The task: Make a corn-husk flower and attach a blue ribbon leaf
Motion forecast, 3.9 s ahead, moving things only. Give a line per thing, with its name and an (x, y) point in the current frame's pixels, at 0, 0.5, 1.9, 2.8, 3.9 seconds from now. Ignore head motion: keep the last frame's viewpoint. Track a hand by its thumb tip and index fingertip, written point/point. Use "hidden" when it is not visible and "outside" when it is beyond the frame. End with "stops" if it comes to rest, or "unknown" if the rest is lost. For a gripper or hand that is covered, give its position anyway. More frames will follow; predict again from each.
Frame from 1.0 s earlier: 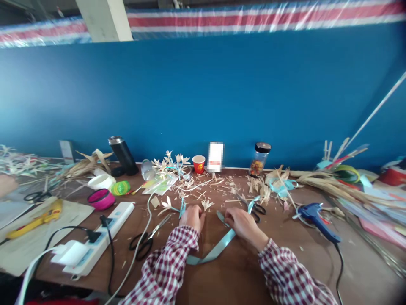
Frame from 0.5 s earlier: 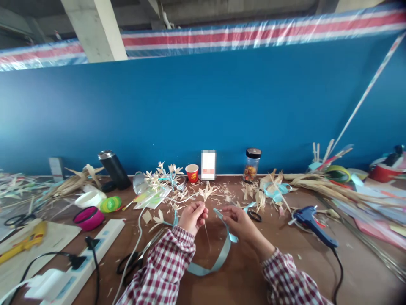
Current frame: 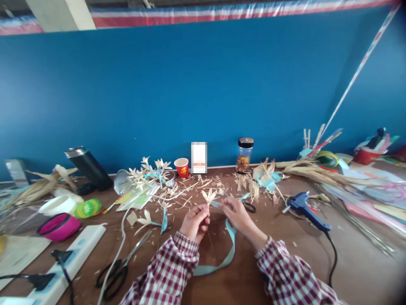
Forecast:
right hand: (222, 204)/(221, 208) (220, 204)/(220, 209) (219, 205)/(220, 210) (216, 206)/(216, 208) (217, 211)/(212, 209)

